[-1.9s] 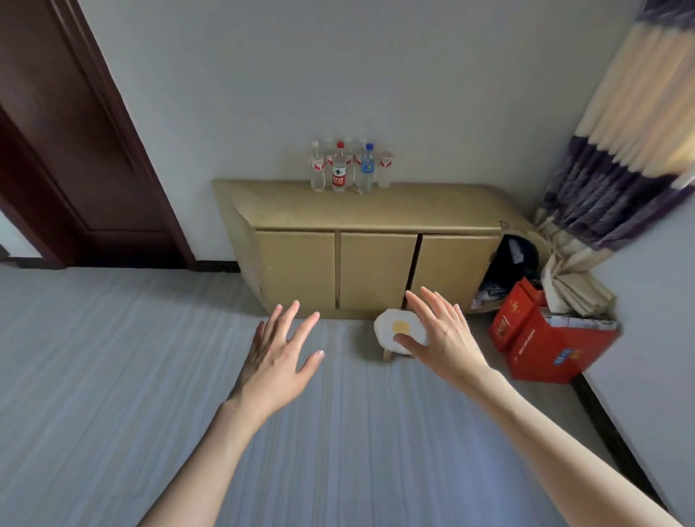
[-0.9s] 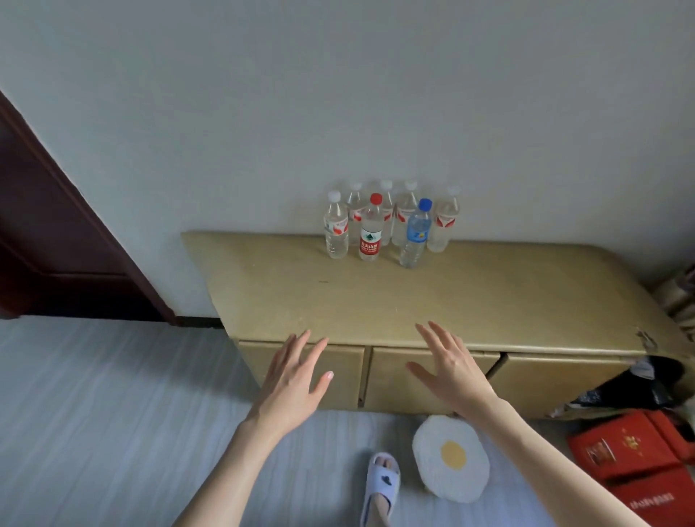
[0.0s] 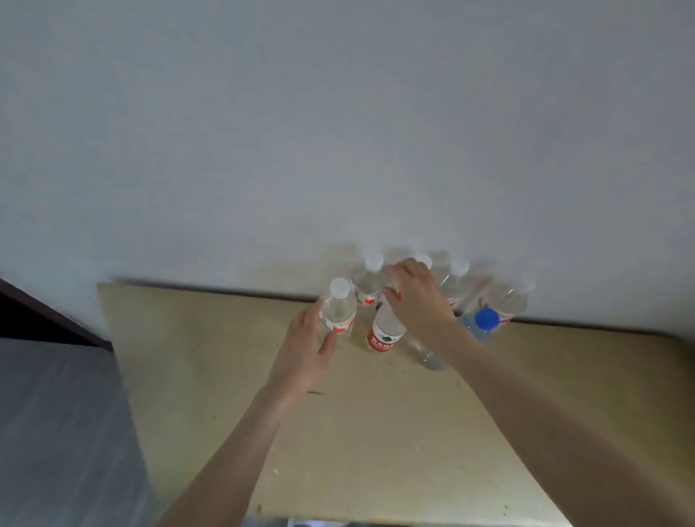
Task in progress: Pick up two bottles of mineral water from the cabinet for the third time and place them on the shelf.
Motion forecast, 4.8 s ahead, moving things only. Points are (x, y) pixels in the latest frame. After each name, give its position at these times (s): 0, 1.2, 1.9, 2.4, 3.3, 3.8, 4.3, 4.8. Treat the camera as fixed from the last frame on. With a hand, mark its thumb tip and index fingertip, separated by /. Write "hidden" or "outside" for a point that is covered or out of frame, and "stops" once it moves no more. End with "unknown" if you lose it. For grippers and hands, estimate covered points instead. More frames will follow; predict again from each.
clear water bottle with white cap and red-white label: (338, 313) (313, 342) outside hidden hidden hidden hidden hidden
clear water bottle with white cap and red-white label: (368, 285) (364, 332) outside hidden hidden hidden hidden hidden
left hand: (334, 332)/(323, 299) (323, 298)/(325, 287) unknown
right hand: (388, 289)/(387, 275) (374, 301)/(392, 287) unknown

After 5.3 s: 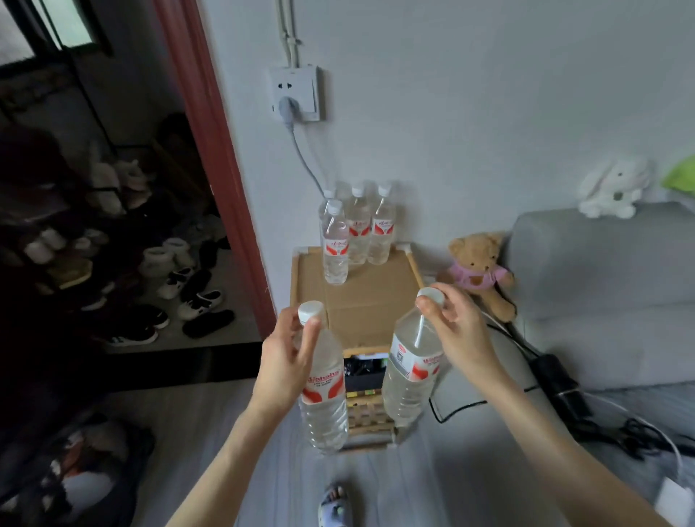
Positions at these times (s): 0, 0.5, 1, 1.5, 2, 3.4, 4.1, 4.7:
clear water bottle with white cap and red-white label: (323, 380) (348, 264) (376, 229) (376, 228) (374, 231) (368, 229) (367, 227) (371, 224)
clear water bottle with white cap and red-white label: (415, 359) (399, 257) (406, 223) (402, 221) (401, 222) (395, 223) (392, 221) (396, 217)
left hand: (315, 314)/(314, 311) (350, 225)/(343, 219) (378, 204)/(362, 204) (375, 208)/(378, 194) (378, 210)/(383, 203) (373, 211)/(371, 198) (370, 210)/(368, 197) (373, 215)/(371, 191)
right hand: (411, 295)/(416, 292) (400, 228)/(407, 223) (395, 206)/(403, 201) (392, 209)/(389, 198) (394, 211)/(391, 195) (390, 216)/(383, 205) (387, 214)/(382, 202) (392, 205)/(389, 181)

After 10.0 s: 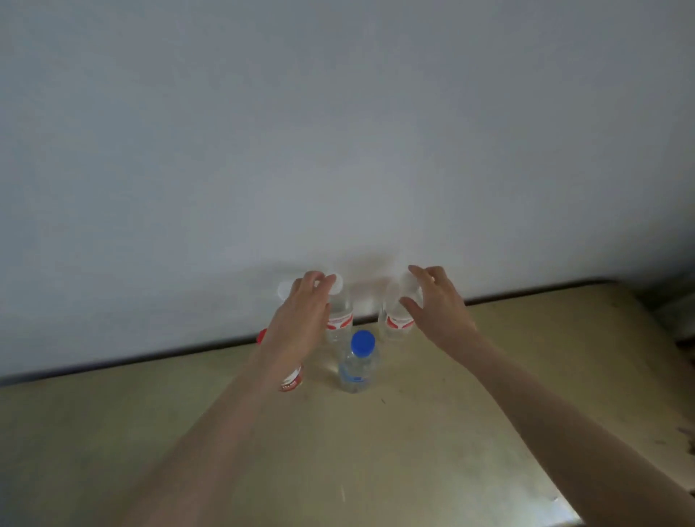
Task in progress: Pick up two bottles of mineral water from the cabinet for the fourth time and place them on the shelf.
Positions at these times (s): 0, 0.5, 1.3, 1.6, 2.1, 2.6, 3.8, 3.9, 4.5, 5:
clear water bottle with white cap and red-white label: (338, 312) (348, 313) (480, 372) outside hidden hidden hidden hidden hidden hidden
clear water bottle with white cap and red-white label: (400, 310) (400, 314) (598, 437) outside hidden hidden hidden hidden hidden hidden
left hand: (325, 302)/(332, 274) (351, 299)/(352, 284) (541, 337)/(564, 306) outside unknown
right hand: (404, 297)/(411, 264) (399, 307)/(406, 288) (689, 439)/outside unknown

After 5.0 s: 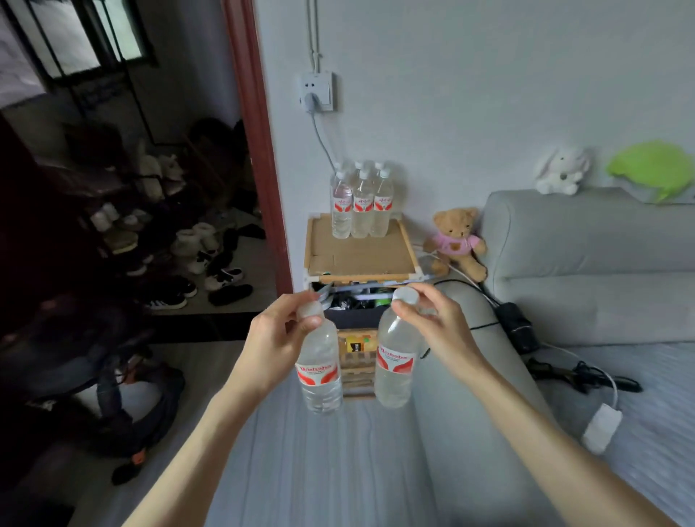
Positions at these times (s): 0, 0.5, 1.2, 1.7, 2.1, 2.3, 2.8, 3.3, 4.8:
clear water bottle with white cap and red-white label: (318, 362) (332, 248) (341, 196) (342, 195) (343, 195) (343, 195) (345, 198) (345, 198) (343, 210)
clear water bottle with white cap and red-white label: (397, 351) (381, 243) (366, 196) (367, 197) (368, 198) (367, 199) (368, 202) (366, 200) (366, 215)
left hand: (319, 313)/(319, 293) (334, 214)/(333, 204) (343, 183)/(344, 175) (344, 185)/(347, 173) (347, 187)/(344, 176) (345, 188)/(350, 176) (344, 192)/(348, 179) (343, 190)/(346, 178) (348, 210)/(340, 213)
right hand: (392, 303)/(396, 293) (378, 211)/(381, 204) (363, 185)/(368, 177) (366, 189)/(360, 178) (364, 190)/(367, 183) (369, 193)/(365, 180) (368, 196)/(370, 188) (361, 189)/(372, 186) (356, 221)/(369, 213)

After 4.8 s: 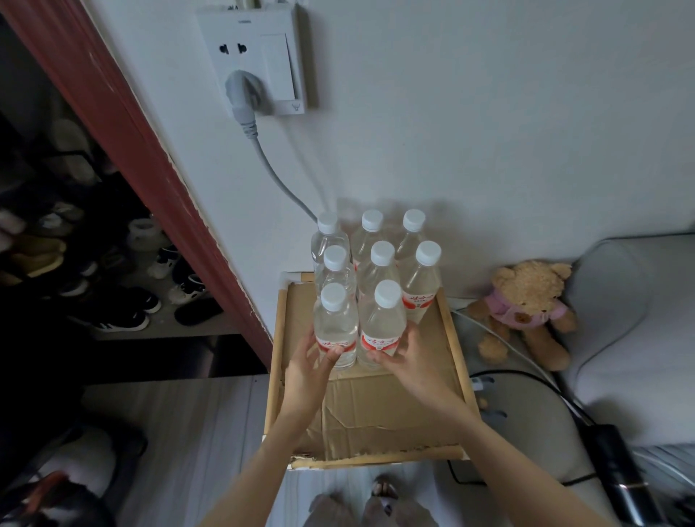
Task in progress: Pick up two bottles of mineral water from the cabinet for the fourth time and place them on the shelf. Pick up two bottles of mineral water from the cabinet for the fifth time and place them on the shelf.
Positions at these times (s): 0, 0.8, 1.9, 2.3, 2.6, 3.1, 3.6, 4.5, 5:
left hand: (346, 344)/(331, 327) (350, 353)/(330, 326) outside unknown
right hand: (362, 352)/(388, 315) (365, 353)/(383, 327) outside unknown

